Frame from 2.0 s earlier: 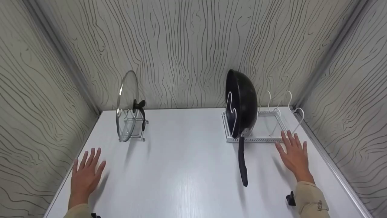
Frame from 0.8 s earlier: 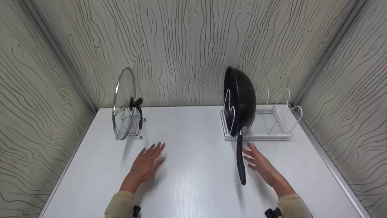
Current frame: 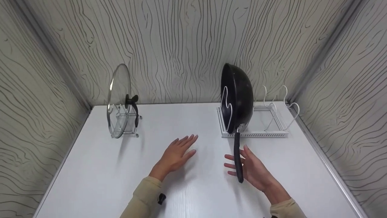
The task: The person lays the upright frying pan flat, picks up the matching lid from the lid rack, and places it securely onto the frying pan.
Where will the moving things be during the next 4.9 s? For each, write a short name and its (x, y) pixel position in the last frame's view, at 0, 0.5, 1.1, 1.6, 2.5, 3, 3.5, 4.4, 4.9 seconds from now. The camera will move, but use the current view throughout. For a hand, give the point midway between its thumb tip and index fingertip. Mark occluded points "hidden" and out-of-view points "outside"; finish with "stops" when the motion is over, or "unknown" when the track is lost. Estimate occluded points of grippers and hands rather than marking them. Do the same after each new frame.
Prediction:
left hand: (201, 150) (222, 164) (245, 176) (249, 171) (251, 179) stops
right hand: (243, 152) (245, 139) (239, 135) (237, 133) (238, 138) stops

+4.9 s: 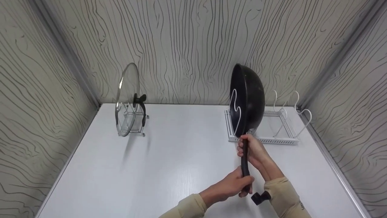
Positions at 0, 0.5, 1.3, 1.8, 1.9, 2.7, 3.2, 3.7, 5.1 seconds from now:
black frying pan: (247, 101) (247, 100) (248, 100) (248, 100) (248, 99) (250, 95) (252, 93) stops

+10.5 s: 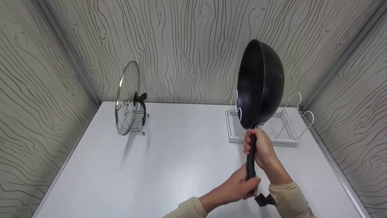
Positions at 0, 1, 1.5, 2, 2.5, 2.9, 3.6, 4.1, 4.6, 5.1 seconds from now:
black frying pan: (260, 85) (262, 82) (263, 80) (265, 79) (266, 78) (266, 77) (267, 76) (264, 76) (264, 77) (259, 78)

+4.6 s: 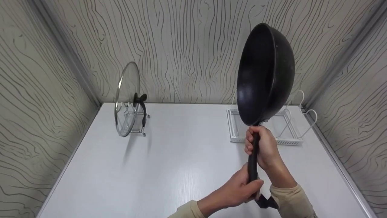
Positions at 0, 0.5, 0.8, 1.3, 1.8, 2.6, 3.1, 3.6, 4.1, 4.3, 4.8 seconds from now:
black frying pan: (265, 75) (260, 76) (255, 78) (250, 80) (245, 84) (237, 89) (235, 92) (232, 94) (228, 96) (227, 97) (223, 99)
left hand: (266, 185) (262, 184) (259, 185) (255, 184) (252, 186) (246, 186) (244, 187) (241, 187) (237, 186) (236, 186) (234, 186)
right hand: (256, 137) (252, 138) (248, 139) (244, 140) (240, 142) (235, 144) (233, 144) (230, 145) (227, 145) (226, 145) (223, 145)

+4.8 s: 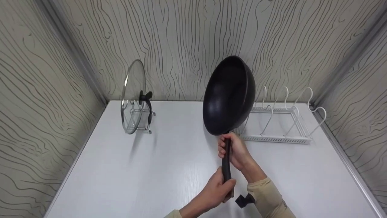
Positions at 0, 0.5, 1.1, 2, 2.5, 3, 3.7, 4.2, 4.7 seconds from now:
black frying pan: (229, 96) (224, 98) (218, 101) (215, 104) (213, 103) (209, 105) (208, 106) (206, 108) (203, 109)
left hand: (239, 184) (235, 183) (229, 183) (226, 182) (229, 182) (228, 177) stops
right hand: (228, 143) (224, 144) (219, 145) (212, 146) (211, 148) stops

